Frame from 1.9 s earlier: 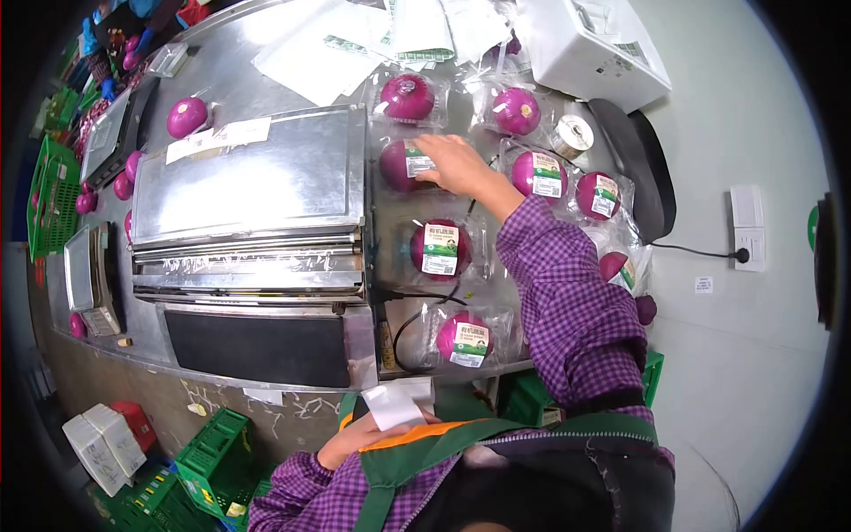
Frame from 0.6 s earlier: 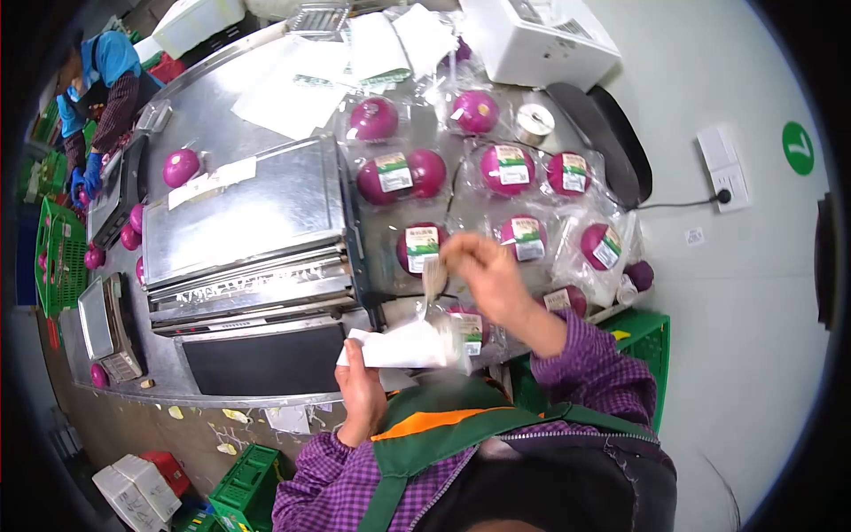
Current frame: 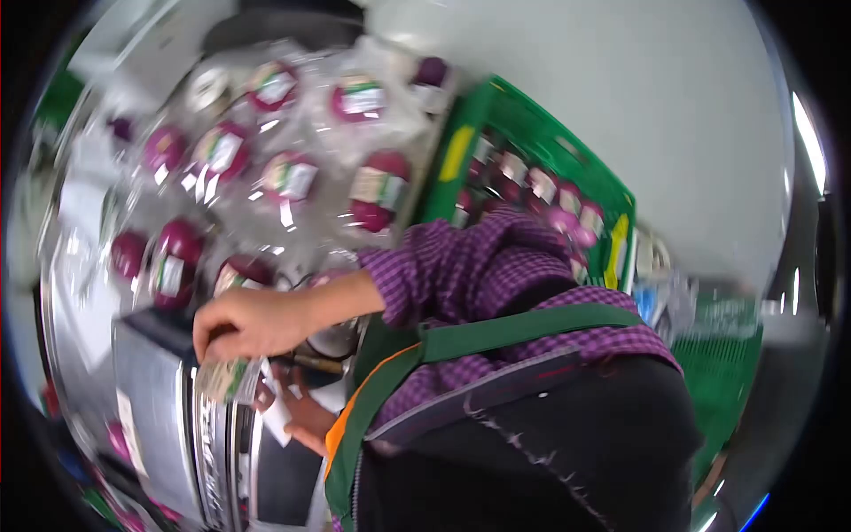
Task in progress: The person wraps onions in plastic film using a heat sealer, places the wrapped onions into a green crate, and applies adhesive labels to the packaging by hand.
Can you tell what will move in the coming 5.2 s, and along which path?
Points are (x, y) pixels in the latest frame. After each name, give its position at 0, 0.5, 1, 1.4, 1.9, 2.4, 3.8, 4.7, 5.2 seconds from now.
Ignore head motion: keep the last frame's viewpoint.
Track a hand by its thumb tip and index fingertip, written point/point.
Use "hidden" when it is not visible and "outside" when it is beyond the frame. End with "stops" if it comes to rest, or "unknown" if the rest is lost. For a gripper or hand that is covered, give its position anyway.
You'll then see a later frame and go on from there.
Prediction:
white label backing strip: (275, 403) (430, 307) (531, 300) (535, 315) (519, 322) (512, 326) (437, 317) (297, 355) (276, 345)
green and white product label: (229, 380) (475, 271) (518, 243) (507, 260) (492, 260) (478, 265) (475, 349) (119, 262) (121, 250)
left hand: (269, 432)/(252, 381) (454, 301)/(423, 278) (535, 295)/(526, 281) (543, 311)/(533, 295) (532, 308)/(521, 298) (525, 307)/(516, 301) (468, 314)/(452, 306) (305, 347)/(311, 338) (281, 335)/(288, 327)
right hand: (215, 360)/(210, 357) (510, 260)/(503, 252) (553, 226)/(544, 225) (545, 244)/(534, 243) (527, 244)/(516, 242) (514, 256)/(502, 249) (499, 340)/(472, 330) (109, 268)/(111, 259) (115, 265)/(110, 243)

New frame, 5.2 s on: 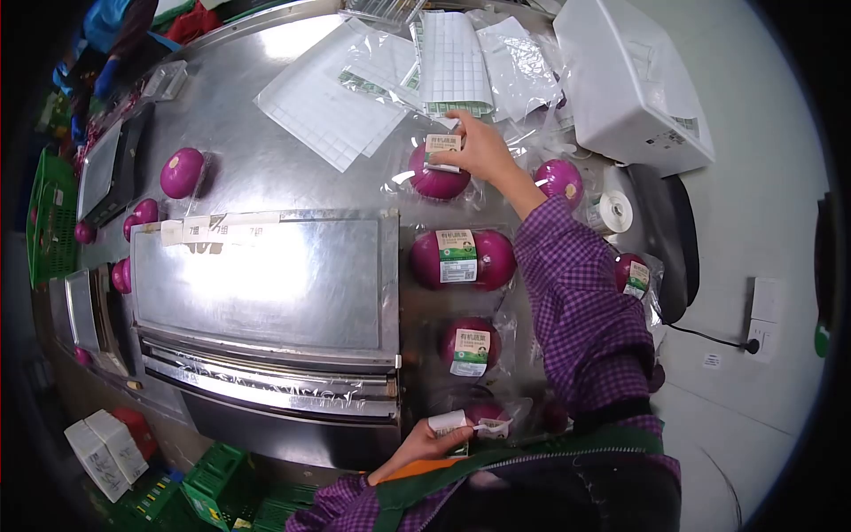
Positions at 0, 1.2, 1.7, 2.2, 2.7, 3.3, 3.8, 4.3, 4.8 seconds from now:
white label backing strip: (448, 423) (475, 461) (487, 465) (452, 473) (448, 448) (452, 443) (484, 497) hidden hidden
green and white product label: hidden (488, 465) (501, 486) (604, 272) (574, 184) (572, 191) stops
left hand: (470, 432)/(473, 429) (472, 455)/(490, 445) (477, 461)/(488, 456) (444, 445)/(457, 449) (443, 426)/(454, 432) (446, 418)/(457, 424) (490, 504)/(496, 497) (484, 472)/(476, 471) (493, 471)/(485, 469)
right hand: (435, 157)/(451, 136) (507, 475)/(512, 464) (507, 491)/(504, 489) (625, 266)/(626, 252) (591, 177)/(599, 158) (548, 185)/(559, 159) (547, 384)/(546, 359) outside outside

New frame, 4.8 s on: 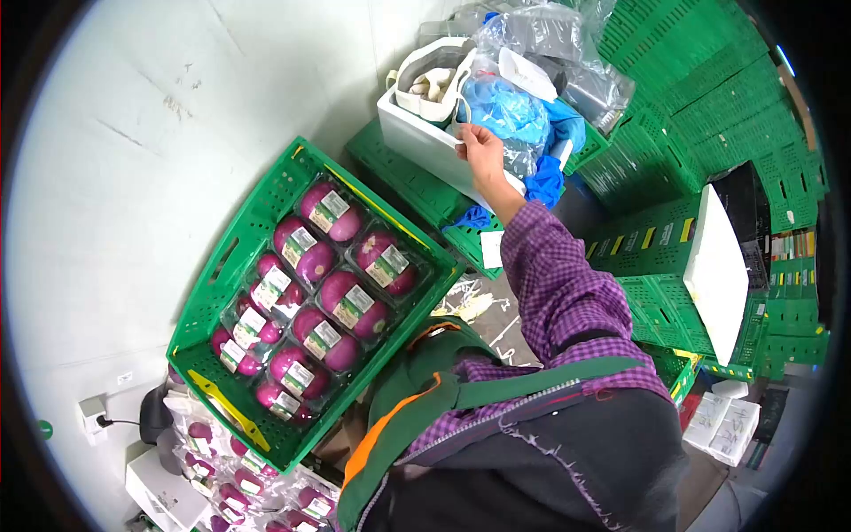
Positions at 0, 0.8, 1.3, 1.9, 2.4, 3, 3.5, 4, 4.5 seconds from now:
white sticker sheet: (527, 74) (507, 66) (214, 415) outside outside (282, 510) (288, 521) (283, 518) (278, 506)
left hand: (351, 410)/(357, 412) (351, 455)/(353, 453) (250, 433)/(264, 385) (275, 529)/(267, 514) outside/(263, 521) (284, 528)/(278, 518) (297, 531)/(293, 523) (290, 529)/(286, 519) (287, 518)/(283, 511)
right hand: (459, 129)/(454, 130) (509, 56)/(507, 50) (229, 392)/(216, 403) (245, 516)/(237, 522) (272, 530)/outside (240, 472)/(215, 464) (267, 411)/(248, 403) (231, 373)/(226, 366) (217, 355)/(217, 349)

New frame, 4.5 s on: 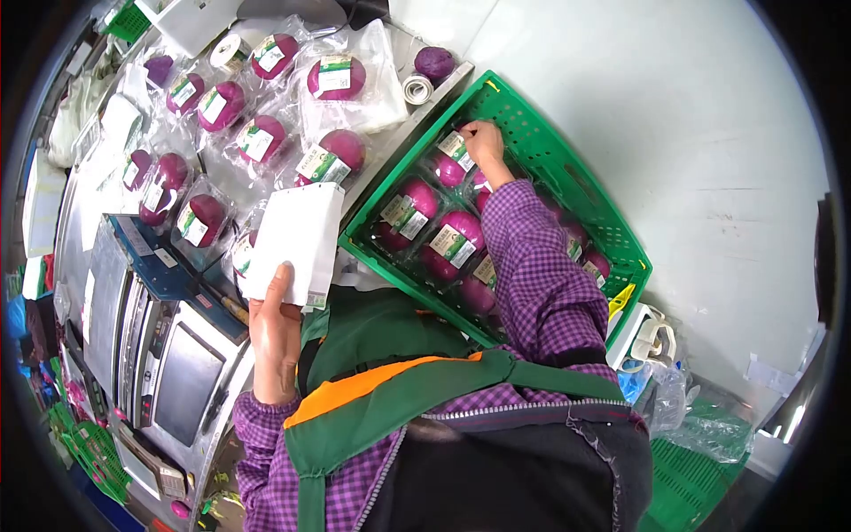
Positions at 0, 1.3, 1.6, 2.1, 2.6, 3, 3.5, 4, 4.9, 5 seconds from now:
white sticker sheet: (295, 246) (341, 267) (346, 267) (358, 263) (431, 243) (441, 275) (418, 273) (436, 358) (442, 348) (428, 348)
left hand: (279, 268)/(279, 250) (329, 288)/(326, 270) (335, 289)/(329, 271) (344, 284)/(340, 267) (415, 298)/(425, 280) (373, 299)/(395, 290) (368, 293)/(367, 262) (429, 331)/(443, 338) (460, 350)/(444, 311) (446, 347)/(435, 313)
right hand: (463, 131)/(468, 131) (529, 179)/(528, 178) (508, 175)/(511, 173) (506, 197)/(509, 177) (516, 196)/(482, 193) (522, 211)/(461, 218) (444, 274)/(439, 254) (433, 376)/(459, 352) (424, 353)/(446, 331) (419, 358)/(435, 328)

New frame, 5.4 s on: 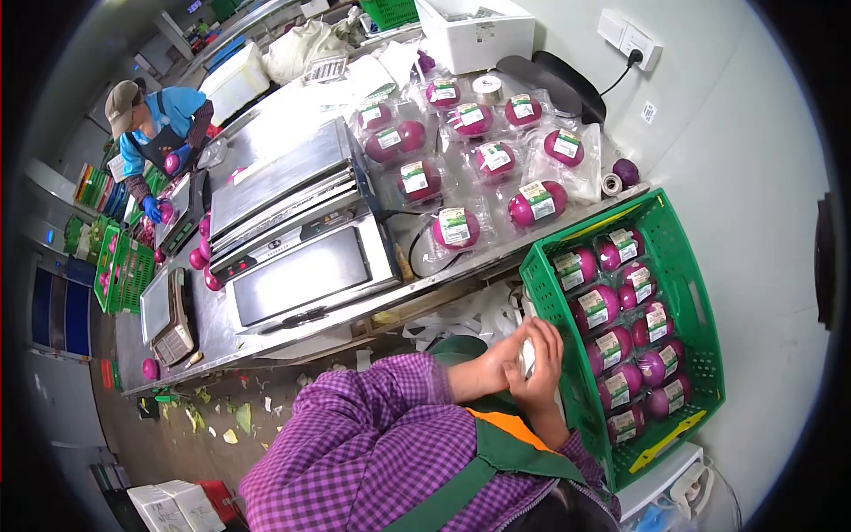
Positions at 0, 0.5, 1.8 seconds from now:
white sticker sheet: (529, 356) (522, 377) (527, 357)
left hand: (525, 314)/(541, 329) (533, 354)/(540, 378) (536, 350)/(541, 352)
right hand: (506, 358)/(536, 324) (536, 358)/(530, 361) (532, 387)/(530, 385)

